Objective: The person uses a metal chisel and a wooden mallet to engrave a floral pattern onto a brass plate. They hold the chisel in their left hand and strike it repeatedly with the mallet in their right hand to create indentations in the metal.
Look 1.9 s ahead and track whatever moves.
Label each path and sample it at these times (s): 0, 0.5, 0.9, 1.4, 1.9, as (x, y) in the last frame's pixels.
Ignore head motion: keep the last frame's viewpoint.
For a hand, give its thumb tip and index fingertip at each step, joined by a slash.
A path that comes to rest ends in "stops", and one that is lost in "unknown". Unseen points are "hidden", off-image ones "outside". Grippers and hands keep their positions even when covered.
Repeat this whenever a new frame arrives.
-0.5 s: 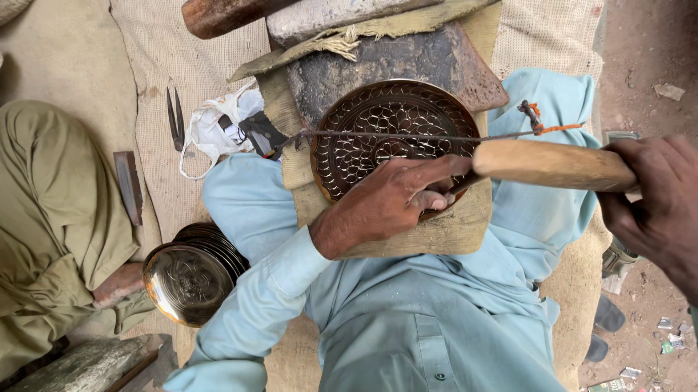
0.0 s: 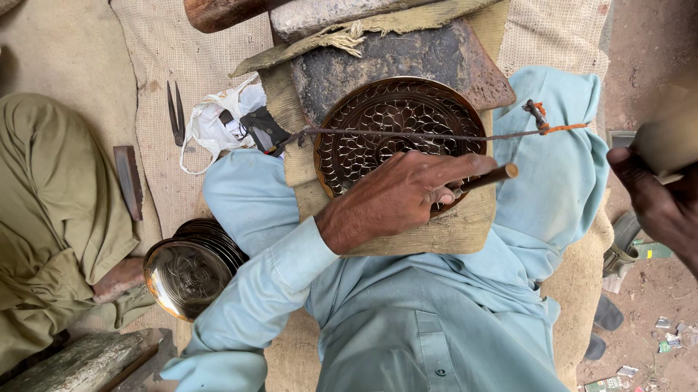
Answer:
wooden mallet: (667, 136) (495, 100) (445, 83) (484, 73) (676, 97)
metal chisel: (483, 181) (418, 167) (394, 170) (426, 163) (467, 181)
left hand: (458, 199)/(492, 161) (427, 185)/(415, 145) (420, 182)/(391, 169) (438, 183)/(426, 147) (449, 203)/(470, 161)
right hand: (620, 170)/(630, 163) (614, 104)/(572, 66) (555, 86)/(516, 24) (614, 92)/(575, 47) (618, 190)/(626, 191)

